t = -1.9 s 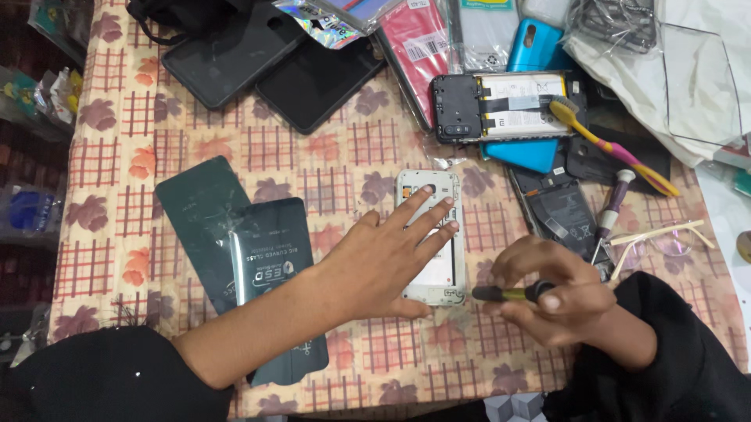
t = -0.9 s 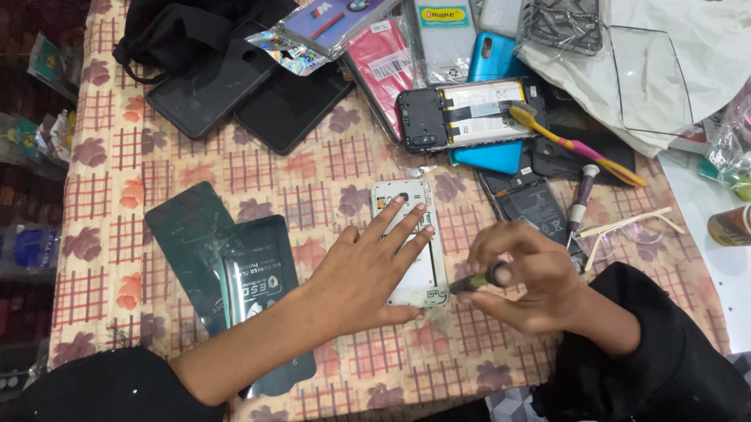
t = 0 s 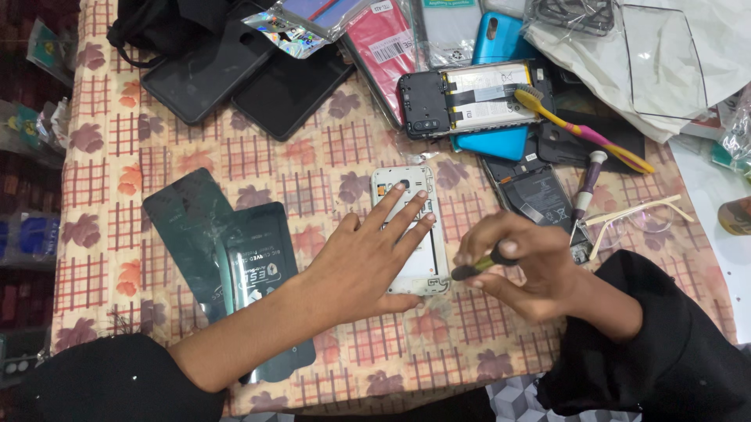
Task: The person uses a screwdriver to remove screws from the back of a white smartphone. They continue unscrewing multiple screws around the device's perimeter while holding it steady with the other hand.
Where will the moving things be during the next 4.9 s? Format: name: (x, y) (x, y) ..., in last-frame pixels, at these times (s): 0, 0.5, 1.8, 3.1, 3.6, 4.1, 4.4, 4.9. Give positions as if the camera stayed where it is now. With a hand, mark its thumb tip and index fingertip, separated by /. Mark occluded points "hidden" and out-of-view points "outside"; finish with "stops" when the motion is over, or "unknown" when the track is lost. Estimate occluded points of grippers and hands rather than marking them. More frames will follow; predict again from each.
yellow-green and black screwdriver: (482, 264) (482, 263) (554, 222) (552, 246) (550, 249) (489, 267) (490, 269) (498, 277)
left hand: (413, 306)/(425, 215) (415, 304)/(422, 216) (434, 281)/(440, 255) (446, 286)/(459, 256) (344, 199)/(343, 171) (333, 193)/(330, 179) (337, 197)/(342, 181) (427, 283)/(422, 190)
right hand: (473, 281)/(504, 247) (469, 285)/(500, 251) (512, 228)/(615, 216) (508, 246)/(602, 240) (508, 251)/(589, 242) (470, 279)/(515, 256) (471, 282)/(515, 256) (484, 299)/(522, 256)

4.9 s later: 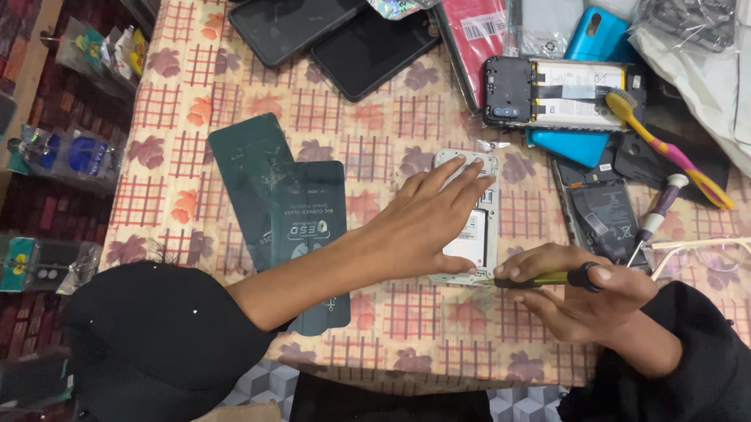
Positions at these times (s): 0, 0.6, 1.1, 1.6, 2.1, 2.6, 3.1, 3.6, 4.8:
yellow-green and black screwdriver: (547, 279) (546, 287) (543, 292) (542, 296) (529, 292) (537, 276) (539, 276) (538, 279) (541, 289)
right hand: (523, 299)/(583, 262) (595, 294)/(528, 286) (511, 299)/(548, 282) (514, 302)/(571, 291) (516, 307)/(580, 285) (527, 289)/(587, 262) (519, 292)/(582, 267) (516, 296)/(588, 272) (519, 303)/(584, 286)

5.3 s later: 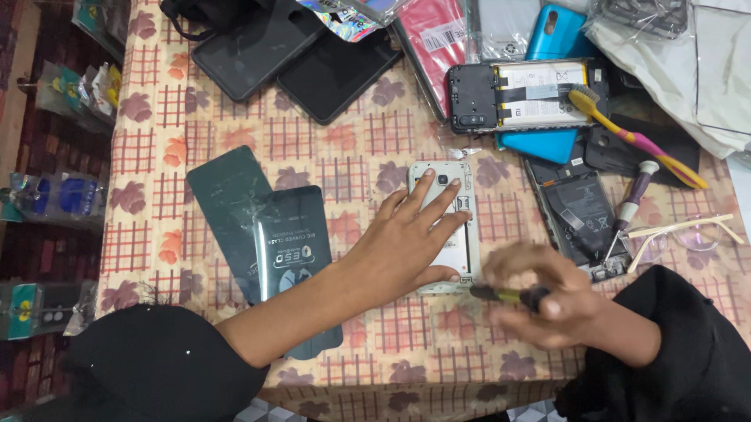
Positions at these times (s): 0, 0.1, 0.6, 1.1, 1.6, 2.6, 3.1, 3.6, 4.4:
yellow-green and black screwdriver: (506, 295) (509, 285) (583, 283) (587, 271) (584, 268) (583, 260) (593, 251) (545, 276) (536, 288)
left hand: (454, 280)/(463, 214) (453, 283)/(468, 230) (456, 299)/(442, 295) (459, 299)/(461, 260) (452, 296)/(458, 260) (463, 306)/(458, 268) (461, 298)/(454, 265) (363, 194)/(353, 176) (345, 186)/(349, 176)
right hand: (495, 314)/(544, 294) (498, 297)/(546, 279) (539, 305)/(567, 258) (543, 279)/(659, 270) (543, 278)/(658, 258) (544, 271)/(656, 241) (549, 272)/(670, 234) (519, 293)/(599, 260) (512, 312)/(583, 285)

